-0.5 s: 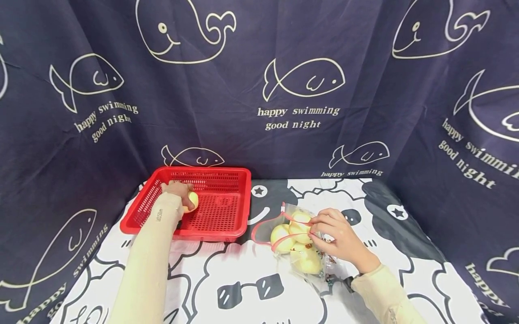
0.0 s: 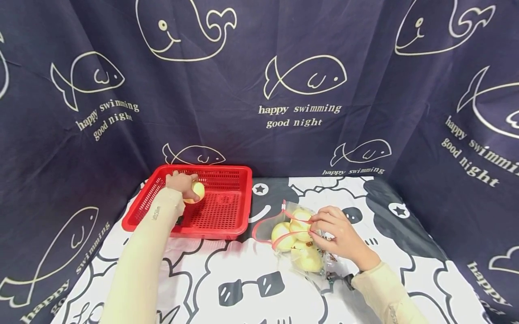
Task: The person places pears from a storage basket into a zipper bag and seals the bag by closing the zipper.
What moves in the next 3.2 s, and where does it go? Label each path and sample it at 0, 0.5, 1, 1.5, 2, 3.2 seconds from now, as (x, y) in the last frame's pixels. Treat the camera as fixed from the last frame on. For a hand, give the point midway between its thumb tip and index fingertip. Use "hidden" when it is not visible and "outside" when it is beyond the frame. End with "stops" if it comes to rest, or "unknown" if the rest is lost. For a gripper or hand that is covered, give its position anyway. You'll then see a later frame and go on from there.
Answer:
yellow pear: (195, 192) (206, 184) (220, 182) (240, 190) (257, 207) (275, 234)
left hand: (202, 190) (212, 185) (226, 185) (247, 193) (263, 210) (283, 238)

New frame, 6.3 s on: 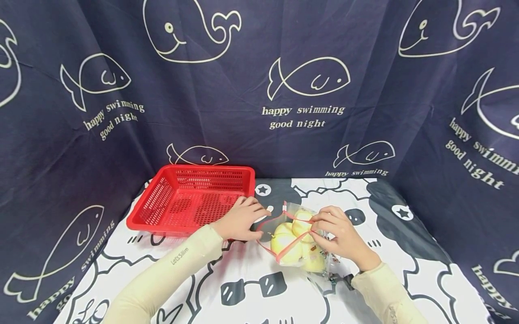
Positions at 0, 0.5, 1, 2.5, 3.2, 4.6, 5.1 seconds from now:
clear zipper bag with red seal: hidden (298, 242) (299, 244) (287, 243) (282, 243) (278, 245) (277, 245)
left hand: (271, 225) (263, 229) (266, 229) (254, 215) (250, 205) (250, 208) (262, 186)

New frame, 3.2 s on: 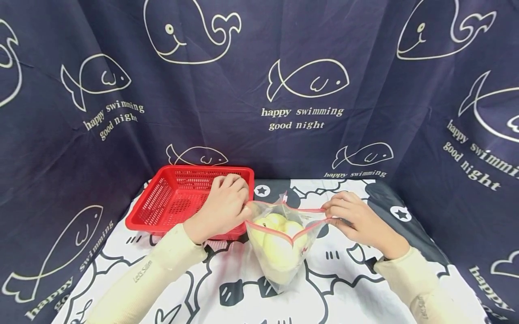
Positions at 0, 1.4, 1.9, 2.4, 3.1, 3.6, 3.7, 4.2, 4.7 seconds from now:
left hand: (249, 206) (250, 208) (261, 186) (282, 189) (275, 187) stops
right hand: (333, 221) (328, 212) (327, 213) (329, 213) (326, 215) (325, 211) (323, 212) (305, 233) (296, 242)

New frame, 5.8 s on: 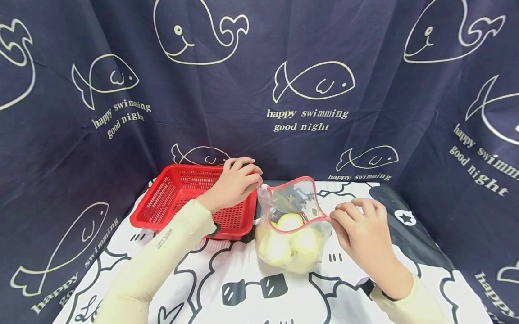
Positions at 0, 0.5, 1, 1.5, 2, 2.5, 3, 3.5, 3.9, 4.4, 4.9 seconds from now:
left hand: (263, 185) (258, 191) (251, 196) (242, 200) (243, 199) (246, 199) (248, 200) stops
right hand: (338, 218) (349, 202) (351, 194) (352, 194) (354, 199) (345, 197) (293, 200) (269, 199) (259, 199) stops

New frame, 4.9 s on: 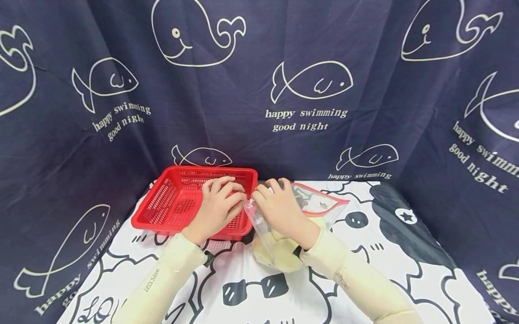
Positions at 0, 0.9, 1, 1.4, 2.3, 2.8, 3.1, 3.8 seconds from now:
right hand: (261, 198) (281, 200) (284, 201) (298, 200) (324, 198) (333, 198) (339, 199) (345, 202)

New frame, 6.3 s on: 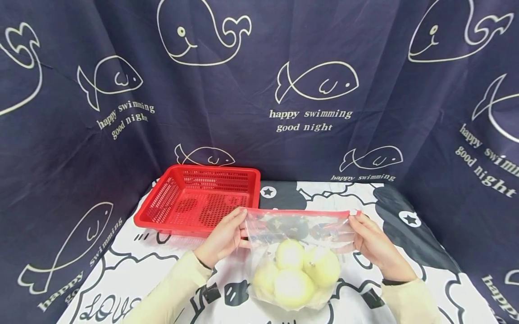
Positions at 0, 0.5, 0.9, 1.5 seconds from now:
clear zipper bag with red seal: (296, 258) (298, 247) (298, 244) hidden
left hand: (254, 214) (260, 206) (264, 201) unknown
right hand: (349, 219) (342, 208) (338, 204) unknown

